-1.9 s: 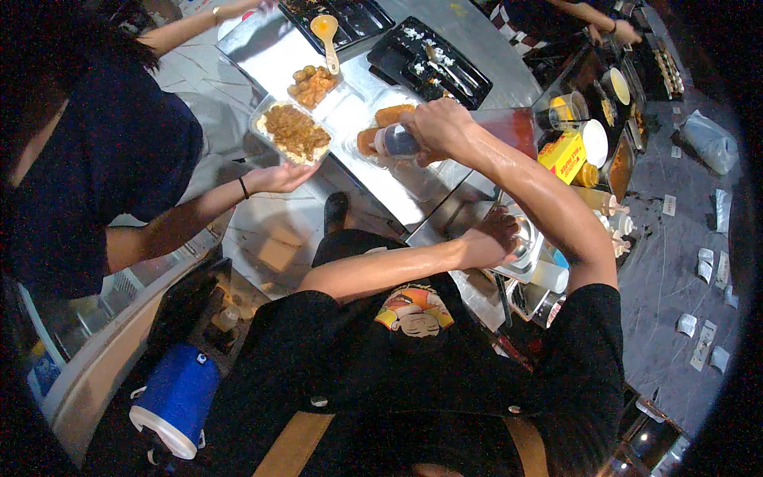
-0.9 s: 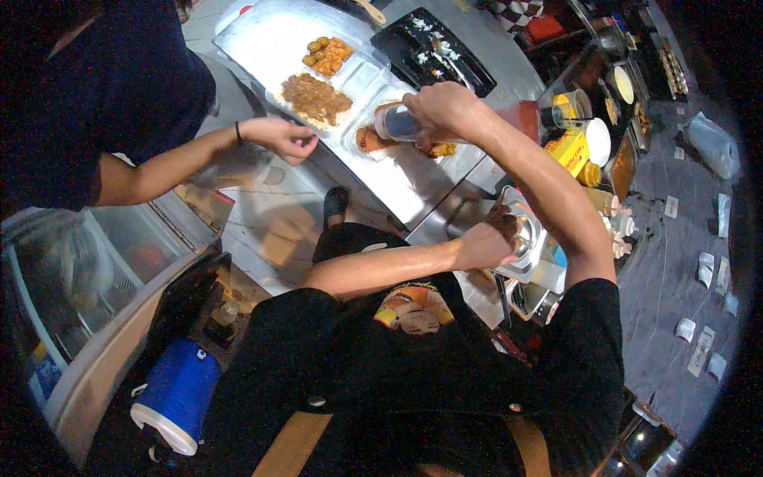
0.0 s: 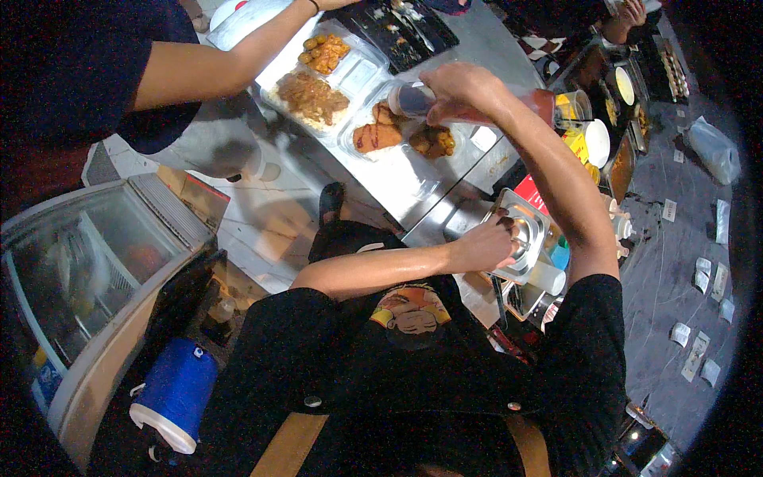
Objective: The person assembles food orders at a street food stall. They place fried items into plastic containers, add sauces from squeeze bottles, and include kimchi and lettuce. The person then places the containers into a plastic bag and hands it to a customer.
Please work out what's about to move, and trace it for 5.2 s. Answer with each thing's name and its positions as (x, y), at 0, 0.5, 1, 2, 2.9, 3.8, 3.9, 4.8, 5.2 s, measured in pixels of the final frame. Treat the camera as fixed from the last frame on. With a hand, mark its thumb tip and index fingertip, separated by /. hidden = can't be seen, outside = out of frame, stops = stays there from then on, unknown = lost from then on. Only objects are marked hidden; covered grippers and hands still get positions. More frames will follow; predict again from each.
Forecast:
red sauce squeeze bottle: (477, 107) (486, 141) (491, 113) (503, 127) (670, 334) (622, 210) (623, 209) (618, 202) (618, 202)
left hand: (511, 264)/(509, 246) (510, 265)/(510, 245) (511, 264)/(509, 245) (511, 259)/(511, 246) (491, 234)/(503, 231) (496, 240)/(510, 234) (498, 239)/(511, 234) (564, 194)/(571, 190) (561, 186)/(572, 184)
right hand: (436, 112)/(435, 93) (445, 159)/(441, 122) (451, 118)/(452, 97) (463, 132)/(462, 102) (667, 333)/(678, 315) (623, 197)/(627, 188) (623, 200)/(625, 190) (599, 246)/(619, 236) (597, 259)/(619, 254)

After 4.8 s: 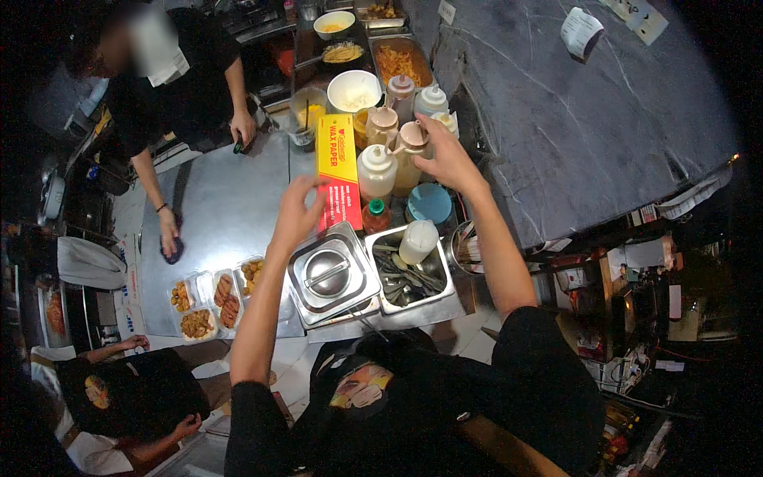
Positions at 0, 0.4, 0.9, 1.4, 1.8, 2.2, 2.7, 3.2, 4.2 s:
large white mayonnaise squeeze bottle: (377, 173) (377, 173) (378, 174) (370, 173) (286, 137) (176, 297) (201, 336) (199, 338) (209, 337)
left hand: (323, 194)/(325, 181) (348, 173)/(358, 153) (347, 177)/(356, 153) (382, 183)/(362, 147) (357, 127)/(279, 86) (199, 338)/(203, 325) (306, 399)/(313, 398) (288, 375)/(294, 371) (291, 375)/(298, 373)
right hand: (420, 153)/(420, 116) (452, 152)/(459, 115) (424, 89)/(438, 72) (427, 63)/(428, 51) (360, 149)/(376, 67) (216, 291)/(184, 237) (211, 343)/(204, 312) (200, 345)/(207, 316) (206, 346)/(212, 315)

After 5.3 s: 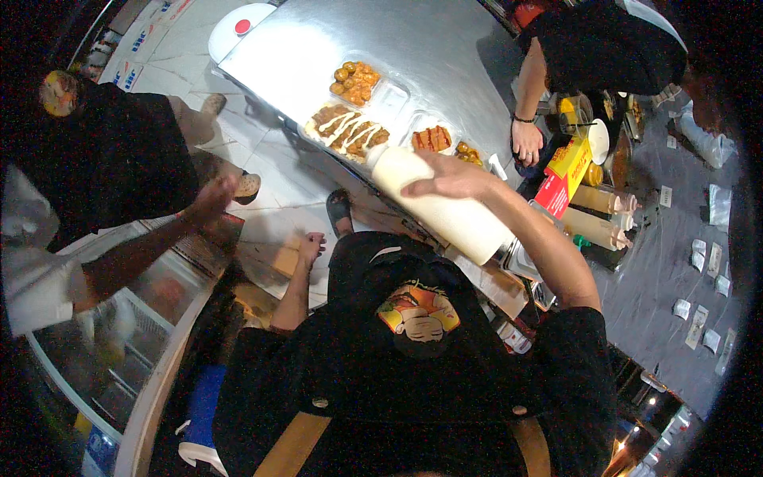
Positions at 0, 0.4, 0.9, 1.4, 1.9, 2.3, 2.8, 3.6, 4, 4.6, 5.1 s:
large white mayonnaise squeeze bottle: (438, 204) (446, 204) (506, 208) (616, 218) (588, 218) stops
clear takeout container with shredded meat and rice: (356, 111) (356, 111) (356, 111) (356, 111) (356, 111) (356, 111) (341, 113) (378, 98) (408, 118) (400, 97) (400, 97)
clear takeout container with fried cutlets: (444, 149) (444, 149) (444, 149) (444, 149) (444, 149) (444, 149) (432, 166) (467, 140) (497, 149) (507, 160) (507, 160)
stainless steel pan lid: (529, 245) (529, 245) (529, 245) (529, 245) (529, 245) (529, 245) (529, 245) (529, 245) (529, 245) (551, 219) (456, 206)
long metal tongs: hidden hidden (527, 296) (527, 296) (527, 296) (527, 296) (527, 296) (527, 296) (527, 296) (530, 272) (548, 289)
left hand: (320, 231)/(324, 233) (324, 221)/(325, 219) (482, 227)/(449, 161) (599, 227)/(623, 194) (575, 230)/(593, 202) (327, 143)/(308, 127) (297, 131)/(291, 127) (418, 55)/(423, 55) (465, 82)/(468, 80) (540, 215)/(553, 207) (456, 198)/(461, 194)
right hand: (405, 194)/(416, 159) (416, 194)/(422, 165) (476, 237)/(512, 160) (610, 325)/(623, 317) (578, 321)/(582, 316) (545, 341)/(543, 334) (456, 138)/(457, 130) (502, 143)/(502, 145) (511, 154)/(518, 147) (528, 283)/(533, 279) (540, 287)/(548, 278)

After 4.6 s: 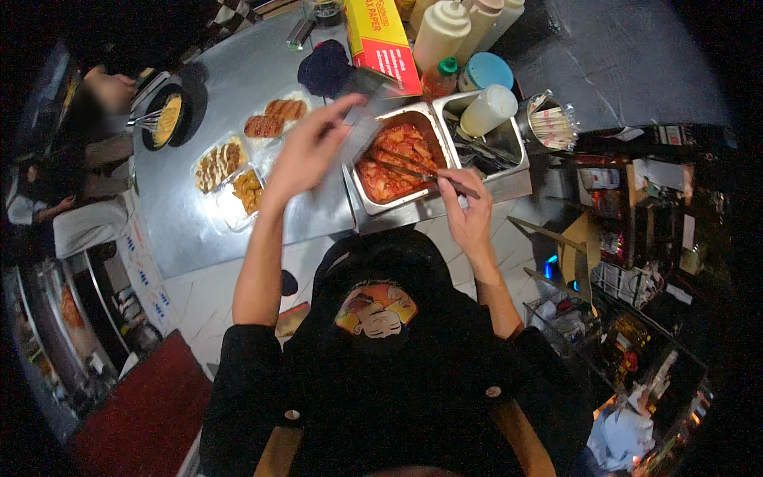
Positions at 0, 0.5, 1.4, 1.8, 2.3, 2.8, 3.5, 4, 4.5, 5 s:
stainless steel pan lid: (358, 116) (303, 209) (307, 184) (294, 166) (367, 133) (256, 160) (232, 168) (261, 165) (286, 163) (307, 160)
long metal tongs: (423, 174) (439, 179) (416, 188) (518, 171) (554, 140) (379, 147) (324, 177) (454, 177) (478, 182) (417, 163)
clump of kimchi: hidden hidden hidden (397, 149) (404, 111) (260, 166) (275, 171) hidden hidden hidden
clump of kimchi: hidden hidden hidden hidden hidden hidden hidden hidden (381, 165) (297, 169)
left hand: (344, 131)/(352, 101) (287, 211)/(305, 192) (284, 186)/(310, 168) (259, 179)/(285, 154) (321, 123)/(360, 106) (222, 178)/(245, 154) (239, 167)/(243, 156) (234, 182)/(245, 153) (256, 173)/(278, 148) (275, 176)/(294, 160)
right hand: (441, 182)/(443, 170) (433, 185)/(428, 166) (411, 188)/(413, 175) (530, 165)/(518, 159) (625, 164)/(604, 138) (413, 133)/(404, 124) (316, 178)/(319, 167) (462, 182)/(465, 174) (491, 181)/(488, 174) (465, 157)/(455, 144)

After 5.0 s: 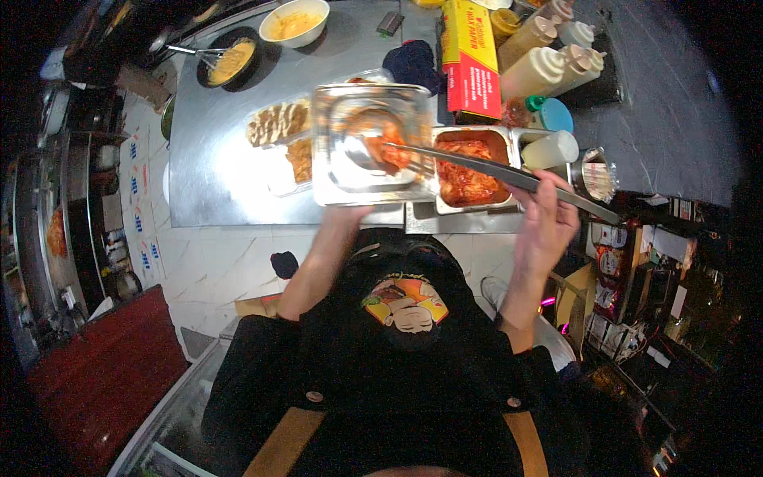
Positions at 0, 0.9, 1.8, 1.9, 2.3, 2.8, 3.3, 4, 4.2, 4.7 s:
stainless steel pan lid: (373, 144) (265, 160) (324, 160) (335, 161) (341, 170) (344, 161) (420, 141) (230, 184) stops
long metal tongs: (507, 175) (399, 151) (542, 192) (529, 186) (531, 182) (539, 199) (593, 202) (317, 150) (306, 156) (284, 177)
clump of kimchi: (387, 148) (338, 138) hidden hidden hidden hidden hidden hidden hidden hidden
clump of kimchi: hidden hidden hidden hidden hidden (465, 171) (495, 163) (259, 179) (273, 169) (269, 177)
left hand: (335, 151)/(356, 141) (264, 187)/(265, 162) (287, 174)/(304, 153) (296, 175)/(318, 156) (294, 183)/(324, 156) (311, 168)/(321, 147) (387, 136)/(419, 134) (216, 197)/(229, 176) (218, 188)/(233, 170) (217, 187)/(233, 173)
right hand: (547, 182)/(538, 169) (389, 153)/(394, 145) (548, 194)/(552, 183) (518, 183)/(520, 173) (528, 180)/(528, 170) (526, 192)/(526, 184) (611, 206)/(607, 195) (312, 146)/(310, 143) (296, 159)/(299, 152) (273, 178)/(274, 166)

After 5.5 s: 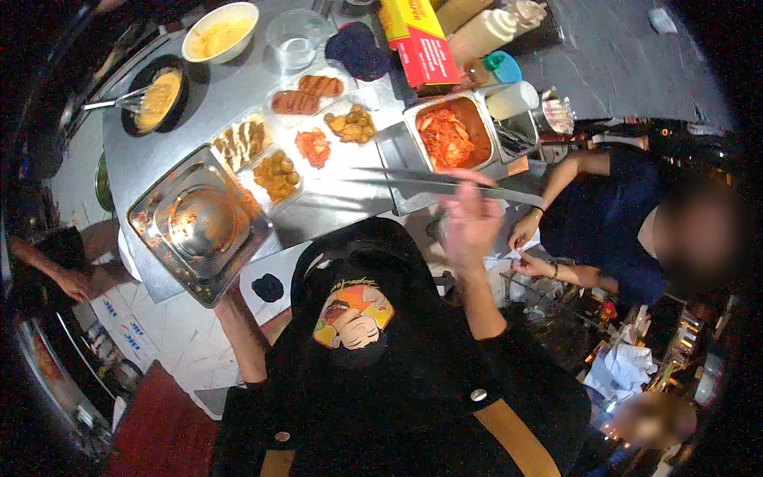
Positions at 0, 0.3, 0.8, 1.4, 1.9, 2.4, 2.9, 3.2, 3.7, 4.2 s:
stainless steel pan lid: (200, 223) (268, 165) (322, 154) (396, 118) (194, 218) (204, 203) (196, 205) (396, 173) (445, 153) (458, 151)
long metal tongs: (447, 185) (508, 167) (528, 159) (564, 165) (325, 204) (287, 242) (405, 178) (521, 126) (504, 109) (504, 109)
clump of kimchi: hidden hidden (455, 132) (498, 106) (232, 208) (231, 206) (240, 200) stops
left hand: (181, 244)/(197, 215) (228, 195)/(245, 170) (279, 169)/(293, 148) (362, 115)/(382, 113) (191, 231)/(201, 207) (195, 211)/(206, 191) (195, 221)/(214, 194) (384, 180)/(403, 148) (442, 165)/(459, 144) (453, 172)/(473, 154)
right hand: (460, 183)/(452, 172) (498, 171)/(502, 157) (536, 162)/(532, 153) (608, 204)/(595, 180) (339, 200)/(335, 189) (278, 238)/(273, 222) (433, 175)/(421, 169) (518, 124)/(517, 120) (538, 95)/(533, 87) (493, 79)/(504, 61)

